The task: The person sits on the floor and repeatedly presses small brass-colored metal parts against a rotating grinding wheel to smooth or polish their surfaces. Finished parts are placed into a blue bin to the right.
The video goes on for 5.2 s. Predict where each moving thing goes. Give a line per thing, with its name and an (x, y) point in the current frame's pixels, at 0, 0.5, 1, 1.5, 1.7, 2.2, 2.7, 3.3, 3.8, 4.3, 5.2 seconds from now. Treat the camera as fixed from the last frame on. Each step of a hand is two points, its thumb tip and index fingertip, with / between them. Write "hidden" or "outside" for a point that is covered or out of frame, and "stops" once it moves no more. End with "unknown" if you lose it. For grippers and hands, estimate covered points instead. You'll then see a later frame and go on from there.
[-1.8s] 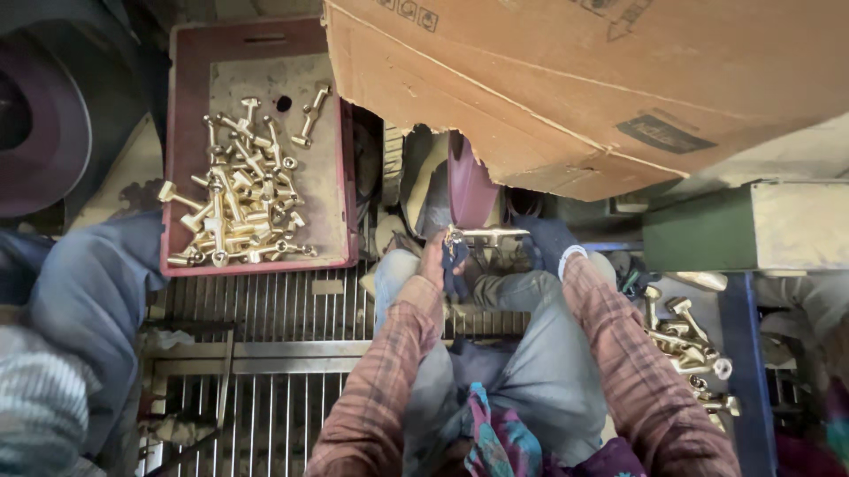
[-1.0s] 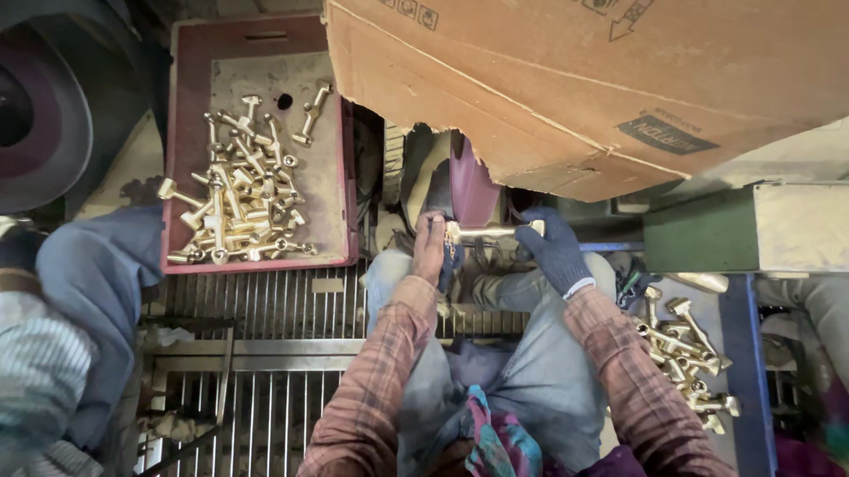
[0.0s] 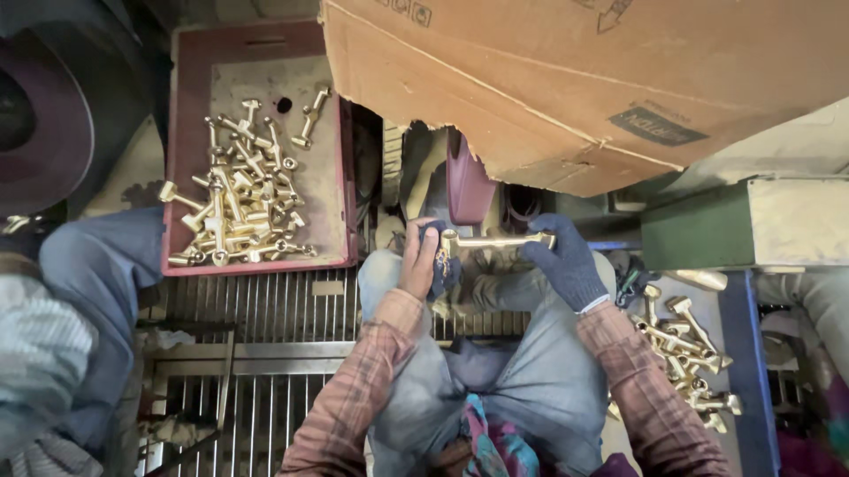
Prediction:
brass faucet fitting: (496, 241) (488, 223) (486, 230) (450, 240) (447, 229) (443, 223) (441, 223) (442, 220) (439, 223) (445, 241) (444, 218)
dark blue cloth pad: (442, 262) (446, 251) (437, 260) (391, 248) (386, 236) (387, 230) (388, 229) (392, 235) (391, 248) (387, 247) (395, 237)
left hand: (431, 231)/(435, 226) (436, 211)/(445, 216) (439, 221)/(443, 228) (403, 237)/(398, 226) (400, 223)/(396, 216) (398, 210)/(397, 211) (400, 208)/(398, 210) (399, 209)/(398, 212) (397, 212)/(397, 218) (402, 243)/(396, 231) (405, 212)/(406, 209)
right hand: (528, 246)/(535, 225) (515, 215)/(515, 215) (520, 220)/(515, 224) (496, 246)/(498, 213) (488, 231)/(493, 206) (483, 227)/(481, 209) (485, 225)/(483, 208) (490, 212)/(478, 214) (487, 231)/(479, 218) (501, 249)/(491, 230) (490, 209)/(482, 217)

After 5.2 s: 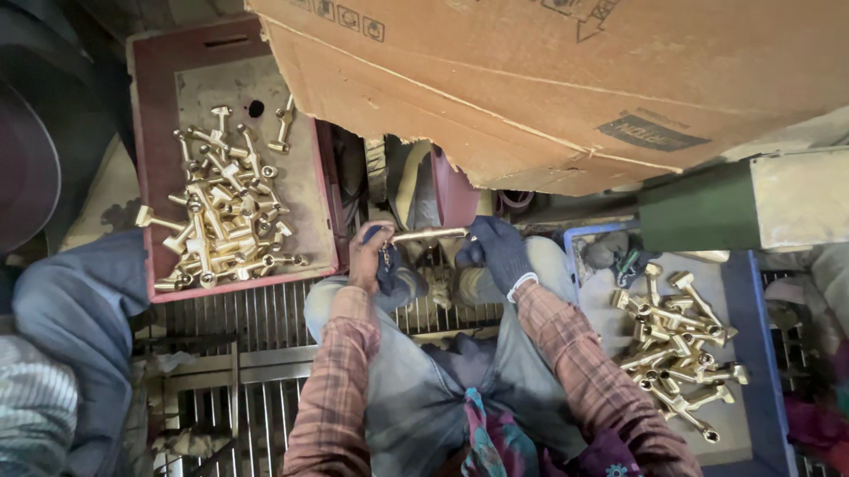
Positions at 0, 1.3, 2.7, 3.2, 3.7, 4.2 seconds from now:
brass faucet fitting: (430, 235) (480, 327) (471, 233) (473, 233) (484, 243) (472, 228)
dark blue cloth pad: (382, 257) (368, 358) (440, 266) (444, 267) (432, 266) (437, 259)
left hand: (389, 231)/(391, 226) (384, 351)/(363, 339) (423, 223)/(428, 229) (431, 231)/(445, 239) (418, 236)/(425, 236) (418, 219)/(428, 225)
right hand: (474, 224)/(467, 232) (497, 371)/(495, 360) (499, 225)/(501, 235) (502, 217)/(506, 232) (517, 248)/(524, 226) (498, 222)/(502, 230)

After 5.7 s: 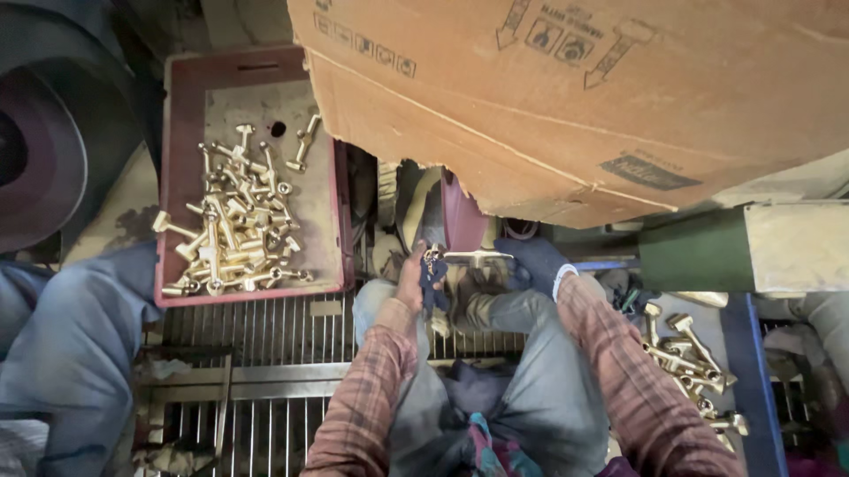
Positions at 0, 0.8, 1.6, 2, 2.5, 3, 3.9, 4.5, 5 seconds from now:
brass faucet fitting: (471, 254) (443, 270) (438, 258) (433, 255) (440, 274) (434, 260) (477, 274) (484, 253) (479, 253)
dark blue cloth pad: (434, 280) (382, 276) (385, 266) (386, 280) (382, 282) (384, 272) (425, 293) (441, 281) (445, 284)
left hand: (422, 243)/(437, 253) (410, 274)/(395, 258) (395, 249)/(393, 247) (389, 239)/(392, 249) (400, 276)/(393, 262) (395, 259)/(396, 249) (414, 253)/(426, 258) (430, 240)/(435, 250) (436, 247)/(445, 257)
right hand: (501, 243)/(507, 256) (492, 273)/(486, 250) (482, 251)/(471, 245) (482, 249)/(472, 260) (494, 278)/(485, 259) (484, 255)/(473, 253) (507, 276)/(508, 262) (510, 248)/(510, 245) (507, 244)/(509, 256)

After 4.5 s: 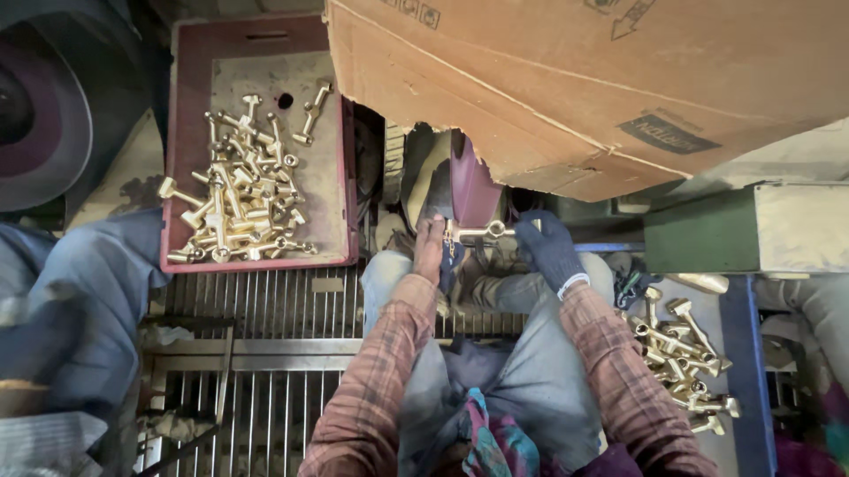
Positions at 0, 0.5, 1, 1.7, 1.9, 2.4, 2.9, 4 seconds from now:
brass faucet fitting: (492, 231) (487, 231) (500, 244) (484, 223) (483, 229) (466, 258) (439, 234) (445, 241)
dark blue cloth pad: (447, 258) (450, 262) (444, 264) (446, 252) (442, 254) (405, 264) (385, 235) (388, 244)
left hand: (437, 217)/(442, 227) (443, 224)/(452, 235) (432, 230)/(437, 235) (435, 213)/(449, 230) (434, 217)/(451, 229) (430, 267)/(416, 245) (407, 225)/(398, 217) (406, 238)/(401, 226)
right hand: (520, 225)/(519, 222) (516, 221)/(518, 233) (529, 250)/(539, 228) (511, 213)/(516, 229) (511, 217)/(514, 238) (519, 262)/(511, 234) (486, 234)/(479, 216) (497, 247)/(488, 227)

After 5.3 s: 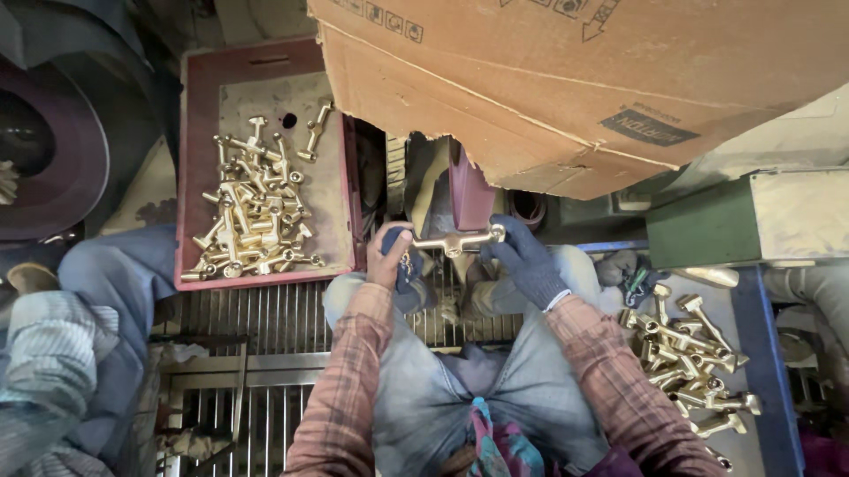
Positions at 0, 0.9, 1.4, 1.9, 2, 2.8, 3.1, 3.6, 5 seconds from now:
brass faucet fitting: (452, 241) (445, 244) (281, 184) (274, 184) stops
brass faucet fitting: hidden hidden hidden (626, 381) (623, 379) (752, 326) (617, 283) (502, 260) (500, 239)
dark blue cloth pad: (399, 249) (397, 263) (293, 228) (384, 318) (384, 318) (403, 320) (421, 302) (450, 279) (452, 256)
left hand: (408, 234)/(408, 229) (403, 226)/(405, 233) (320, 215)/(292, 211) (397, 321)/(375, 310) (396, 310)/(377, 310) (417, 311)/(403, 300) (433, 294)/(420, 279) (442, 241)/(454, 242) (441, 230)/(447, 230)
right hand: (495, 248)/(491, 225) (487, 215)/(487, 245) (606, 292)/(586, 299) (630, 409)/(636, 409) (619, 406)/(629, 407) (782, 352)/(818, 332) (658, 306)/(663, 290) (540, 261)/(540, 242) (532, 242)/(536, 226)

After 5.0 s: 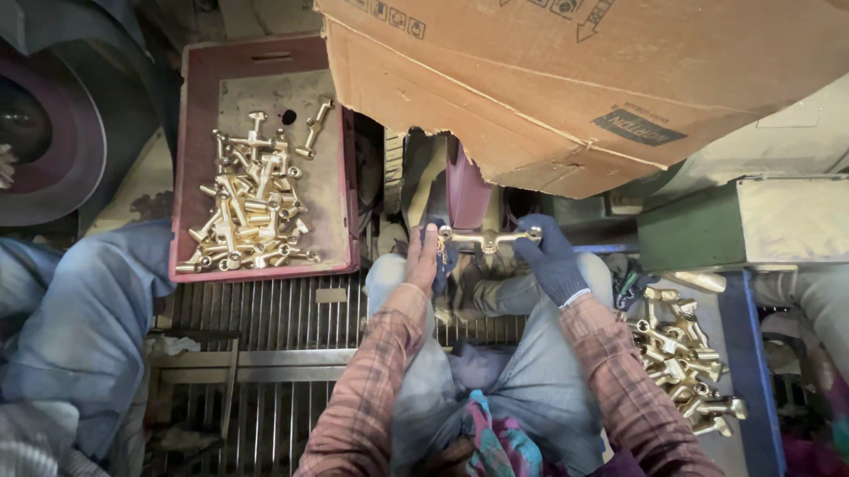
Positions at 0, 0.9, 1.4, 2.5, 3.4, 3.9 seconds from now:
brass faucet fitting: (488, 238) (486, 237) (483, 236) (488, 231) (489, 245) (477, 225)
right hand: (519, 242)/(524, 226) (517, 228)/(515, 237) (513, 219)/(511, 232) (512, 226)/(515, 218) (517, 250)/(524, 231) (505, 216)/(506, 217)

